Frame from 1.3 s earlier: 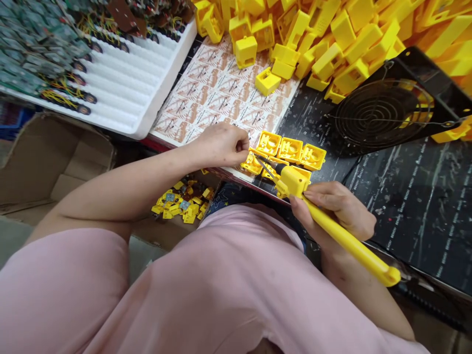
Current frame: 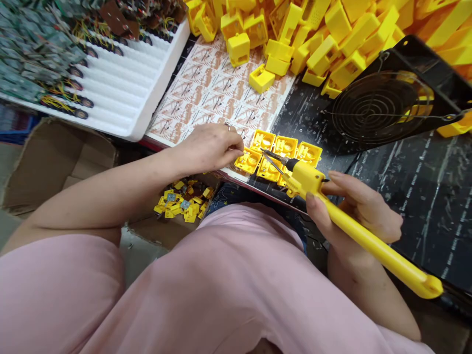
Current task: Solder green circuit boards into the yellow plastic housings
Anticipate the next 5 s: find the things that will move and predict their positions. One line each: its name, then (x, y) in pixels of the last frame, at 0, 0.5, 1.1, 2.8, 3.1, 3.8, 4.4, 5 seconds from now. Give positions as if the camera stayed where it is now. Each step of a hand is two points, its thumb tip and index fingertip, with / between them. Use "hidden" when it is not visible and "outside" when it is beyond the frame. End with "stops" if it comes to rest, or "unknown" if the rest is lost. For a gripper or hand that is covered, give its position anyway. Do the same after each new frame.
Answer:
yellow soldering gun: (310, 184) (291, 192) (283, 194) (328, 159) (345, 153) (377, 138) (370, 157) (360, 149)
green and brown circuit board: hidden hidden hidden hidden outside (288, 156) hidden hidden
left hand: (237, 151)/(237, 153) (233, 159)/(232, 162) (234, 162)/(230, 163) (189, 29)/(184, 30) outside (283, 158)/(295, 146) (251, 136)/(252, 135) (256, 135)/(259, 139)
right hand: (302, 191)/(333, 169) (284, 204)/(299, 209) (279, 202)/(288, 209) (314, 177)/(325, 160) (311, 174)/(312, 157) (300, 168)/(322, 156) (340, 198)/(378, 140) (373, 152)/(407, 125)

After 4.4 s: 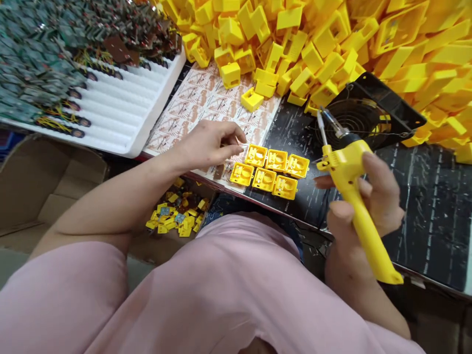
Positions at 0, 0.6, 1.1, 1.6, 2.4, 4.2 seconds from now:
yellow soldering gun: (347, 169) (339, 162) (300, 181) (308, 178) (309, 177) (317, 181)
left hand: (245, 151)/(246, 150) (250, 149)/(252, 152) (245, 152)/(244, 154) (246, 152)/(246, 154) (243, 143)/(245, 146) (245, 160)/(245, 161)
right hand: (326, 205)/(351, 155) (349, 165)/(371, 143) (295, 193)/(306, 191) (297, 189)/(308, 189) (304, 189)/(327, 163) (317, 192)/(355, 171)

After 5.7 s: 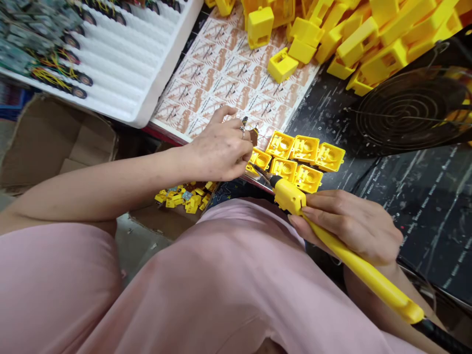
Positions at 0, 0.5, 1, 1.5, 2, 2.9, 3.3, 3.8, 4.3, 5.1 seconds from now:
yellow soldering gun: (294, 201) (347, 189) (410, 176) (341, 142) (361, 150) (354, 145) (354, 144) (354, 142) (364, 153) (355, 166)
yellow plastic housing: (258, 161) (258, 161) (258, 162) (248, 156) (238, 151) (238, 151) (238, 151) (238, 151) (241, 156) (236, 155)
yellow plastic housing: (283, 170) (283, 170) (283, 170) (286, 170) (265, 160) stops
yellow plastic housing: (308, 179) (308, 179) (308, 179) (306, 175) (285, 171) stops
yellow plastic housing: (330, 157) (330, 157) (330, 157) (330, 157) (330, 157) (303, 157) (305, 153) (309, 154) (311, 155) (323, 156)
green and brown circuit board: hidden hidden hidden hidden (212, 140) (212, 140) (212, 140) hidden hidden (242, 152)
green and brown circuit board: hidden hidden hidden hidden hidden outside outside outside (294, 100) (294, 100)
left hand: (244, 157)/(239, 163) (245, 156)/(237, 161) (253, 159)/(257, 144) (288, 182)/(311, 142) (239, 2)/outside unknown

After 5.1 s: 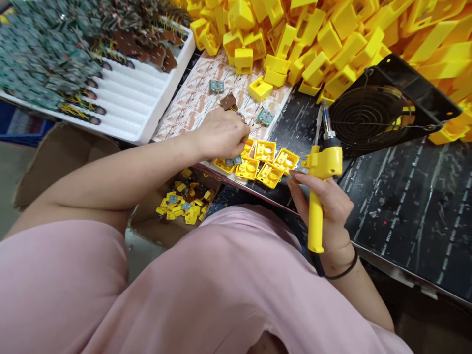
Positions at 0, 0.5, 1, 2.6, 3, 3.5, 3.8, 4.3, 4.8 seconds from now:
yellow soldering gun: (322, 166) (274, 154) (279, 147) hidden (312, 196) (288, 195) (291, 195) (299, 192) (302, 189)
left hand: (240, 143)/(238, 144) (237, 136)/(238, 141) (238, 147)/(243, 149) (240, 161)/(237, 166) (244, 162)/(240, 166) (246, 163)/(240, 165) (246, 163)/(240, 165) (246, 162)/(239, 165) (237, 160)/(235, 160)
right hand: (289, 182)/(291, 177) (250, 179)/(252, 164) (249, 173)/(252, 157) unknown

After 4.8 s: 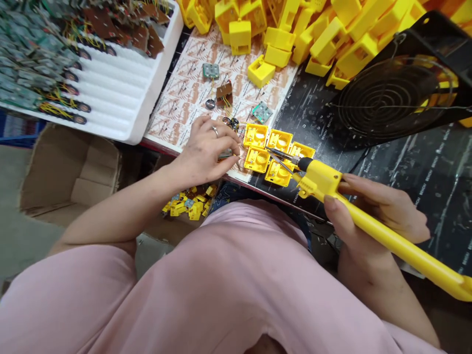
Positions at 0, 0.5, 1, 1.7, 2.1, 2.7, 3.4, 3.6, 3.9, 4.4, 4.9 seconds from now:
yellow soldering gun: (312, 187) (315, 184) (296, 185) (300, 184) (340, 172) (363, 141) (322, 122) (344, 132) (350, 148) (380, 174) (321, 173)
green and brown circuit board: (261, 112) (261, 112) (261, 112) (261, 112) (261, 112) (263, 116) (253, 144) (249, 154) (248, 158) hidden hidden
left hand: (237, 156)/(236, 155) (245, 150)/(246, 155) (248, 149)/(242, 156) (247, 149)/(240, 158) (248, 149)/(242, 155) (265, 106)/(250, 105) (251, 160)/(249, 173) (244, 118)/(246, 120) (260, 138)/(257, 140) (263, 137)/(260, 143) (265, 137)/(262, 143)

